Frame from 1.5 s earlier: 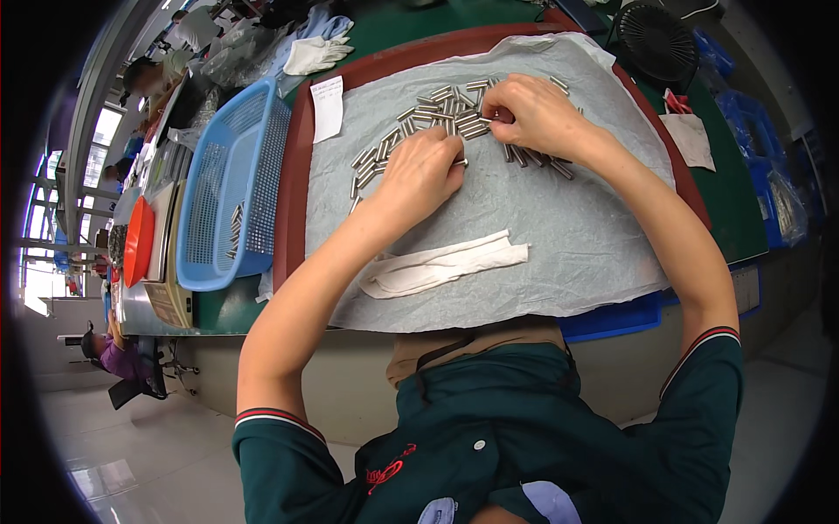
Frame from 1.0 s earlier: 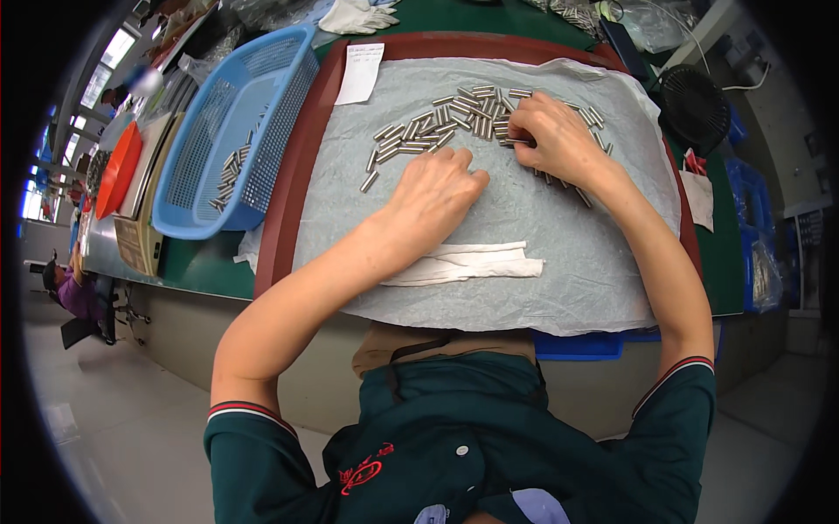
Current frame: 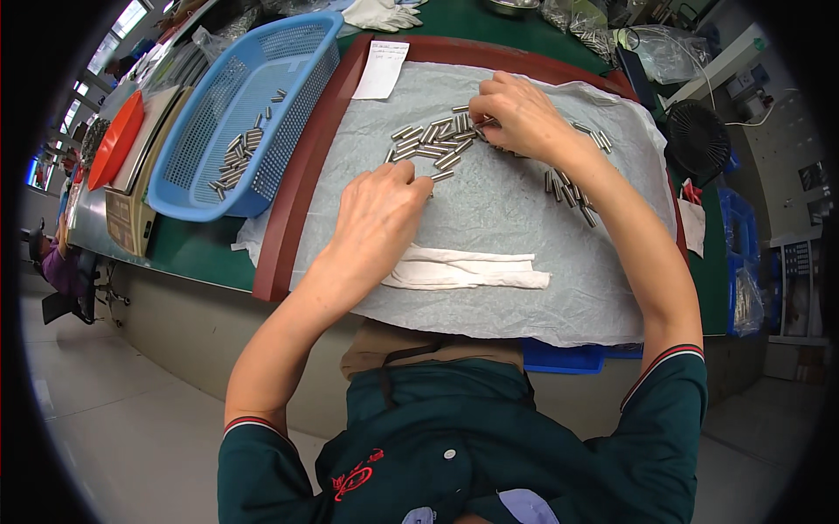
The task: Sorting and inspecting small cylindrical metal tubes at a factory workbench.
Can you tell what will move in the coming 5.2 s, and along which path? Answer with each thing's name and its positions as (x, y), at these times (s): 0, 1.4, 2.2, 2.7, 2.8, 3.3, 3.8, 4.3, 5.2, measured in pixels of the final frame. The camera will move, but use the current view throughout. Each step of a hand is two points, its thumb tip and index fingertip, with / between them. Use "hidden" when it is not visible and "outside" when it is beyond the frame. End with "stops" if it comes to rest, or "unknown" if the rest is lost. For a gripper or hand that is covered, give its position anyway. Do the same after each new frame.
bunch of small metal tubes: hidden (439, 188) (437, 234) (435, 273) (407, 385) (383, 350) stops
left hand: (412, 203)/(414, 192) (420, 193)/(427, 179) (436, 188)/(437, 182) (404, 266)/(419, 254) (382, 346)/(393, 330) (376, 354)/(378, 345) stops
right hand: (488, 127)/(483, 122) (483, 179)/(486, 175) (465, 189)/(467, 188) (470, 290)/(472, 279) (439, 392)/(434, 383) (392, 358)/(385, 348) stops

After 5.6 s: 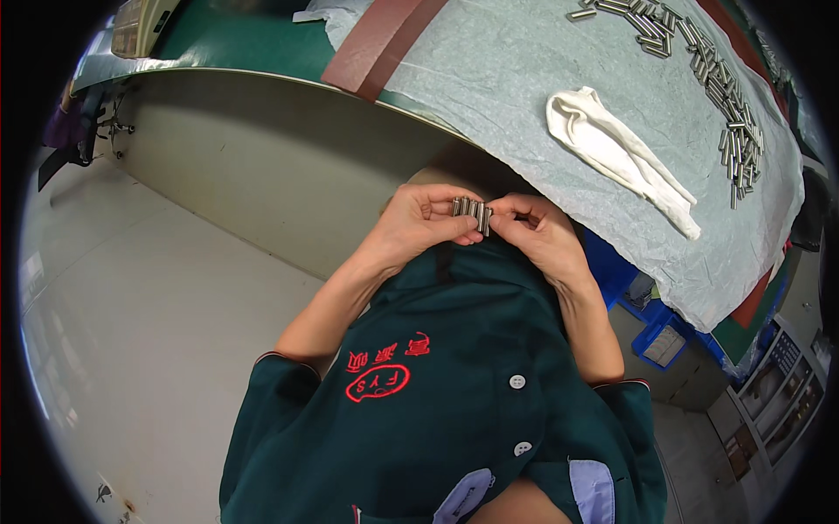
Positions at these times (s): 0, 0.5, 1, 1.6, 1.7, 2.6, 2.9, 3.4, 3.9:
left hand: (469, 219)/(479, 205) (473, 227)/(487, 208) (471, 222)/(491, 210) stops
right hand: (484, 224)/(477, 217) (487, 227)/(491, 219) (497, 222)/(496, 218) (494, 223)/(496, 222) (495, 226)/(497, 224) (516, 308)/(523, 303) (588, 333)/(600, 330) (698, 120)/(697, 116) (655, 66)/(652, 59)

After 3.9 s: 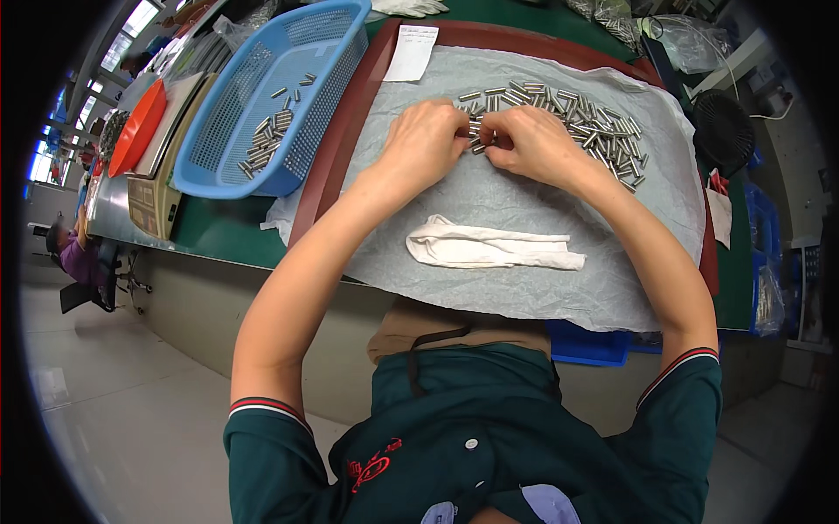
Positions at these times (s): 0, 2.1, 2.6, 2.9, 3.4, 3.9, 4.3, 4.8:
bunch of small metal tubes: hidden (473, 133) (486, 142) (493, 148) (508, 159) (400, 330) (402, 331) (487, 176)
left hand: (457, 140)/(456, 133) (463, 139)/(463, 126) (466, 135)/(466, 128) (470, 133)/(467, 131) (482, 157)/(483, 147) (387, 330)/(394, 321) (395, 337)/(397, 327) (487, 192)/(485, 173)
right hand: (494, 151)/(493, 145) (509, 143)/(506, 135) (517, 147)/(516, 138) (518, 156)/(519, 150) (530, 174)/(528, 165) (418, 345)/(413, 336) (410, 338)/(406, 329) (477, 346)/(479, 333)

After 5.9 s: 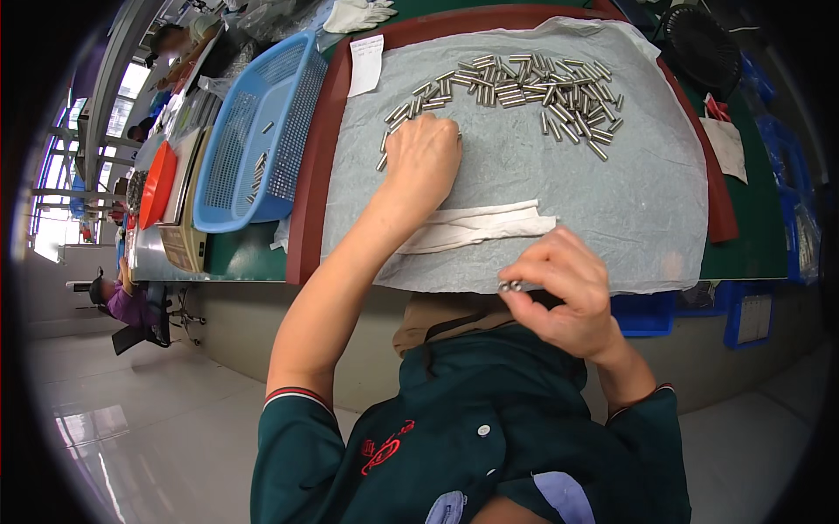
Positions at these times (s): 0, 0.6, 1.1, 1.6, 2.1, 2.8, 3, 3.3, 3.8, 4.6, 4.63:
bunch of small metal tubes: (511, 286) (416, 288) (413, 324) stops
left hand: (448, 144)/(442, 139) (404, 286)/(409, 266) (407, 329)/(406, 319) (413, 326)/(410, 316) stops
right hand: (510, 288)/(512, 274) (457, 333)/(449, 323) (417, 328)/(414, 319) stops

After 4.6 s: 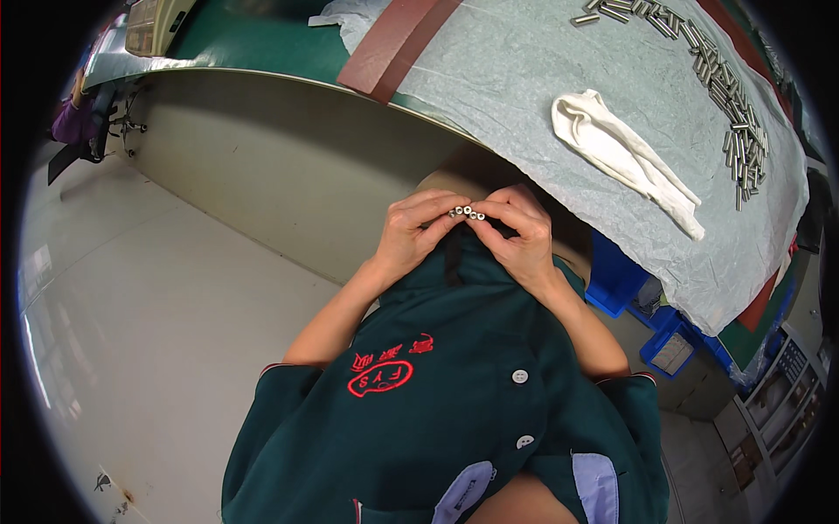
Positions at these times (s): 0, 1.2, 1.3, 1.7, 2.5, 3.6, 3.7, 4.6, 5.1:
bunch of small metal tubes: (467, 212) (469, 210) (470, 212) (474, 212) (489, 219) (494, 227) (493, 225) hidden hidden
left hand: (457, 216)/(461, 202) (459, 216)/(464, 200) (459, 216)/(465, 200) (465, 219)/(473, 207) (490, 230)/(501, 220) (485, 209)/(509, 225) (488, 211)/(506, 225) unknown
right hand: (469, 220)/(472, 206) (470, 218)/(475, 205) (470, 219)/(475, 207) (475, 222)/(479, 212) (499, 231)/(503, 215) (498, 229)/(500, 216) (495, 227)/(498, 213) (618, 318)/(631, 316) (735, 159)/(738, 165)

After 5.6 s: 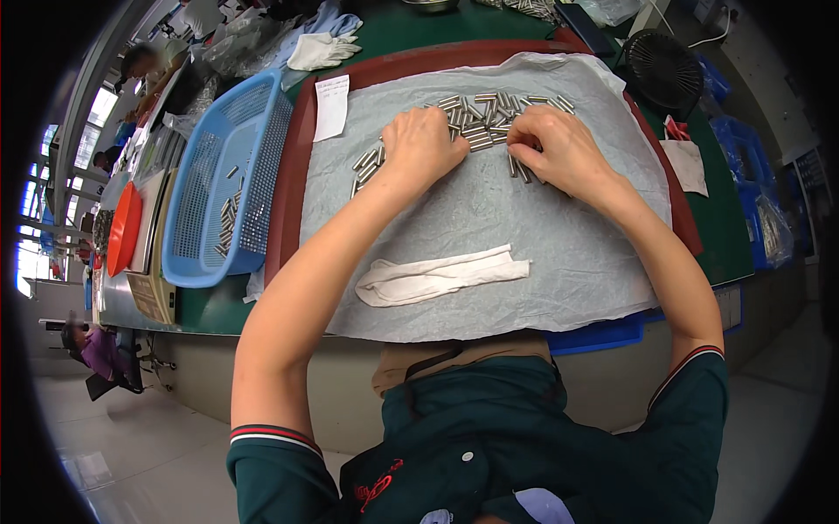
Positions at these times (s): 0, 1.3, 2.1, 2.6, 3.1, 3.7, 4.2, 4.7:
bunch of small metal tubes: hidden hidden hidden hidden hidden (451, 327) (413, 361) (416, 355)
left hand: (449, 142)/(431, 140) (424, 189)/(422, 191) (424, 183)/(422, 187) (409, 183)/(408, 186) (411, 197)/(404, 195) (390, 274)/(391, 264) (411, 368)/(409, 356) (412, 362)/(411, 350)
right hand: (512, 150)/(516, 142) (452, 142)/(454, 134) (444, 129)/(435, 120) (446, 144)/(447, 137) (476, 172)/(483, 172) (459, 333)/(452, 321) (416, 363)/(413, 351) (422, 358)/(415, 347)

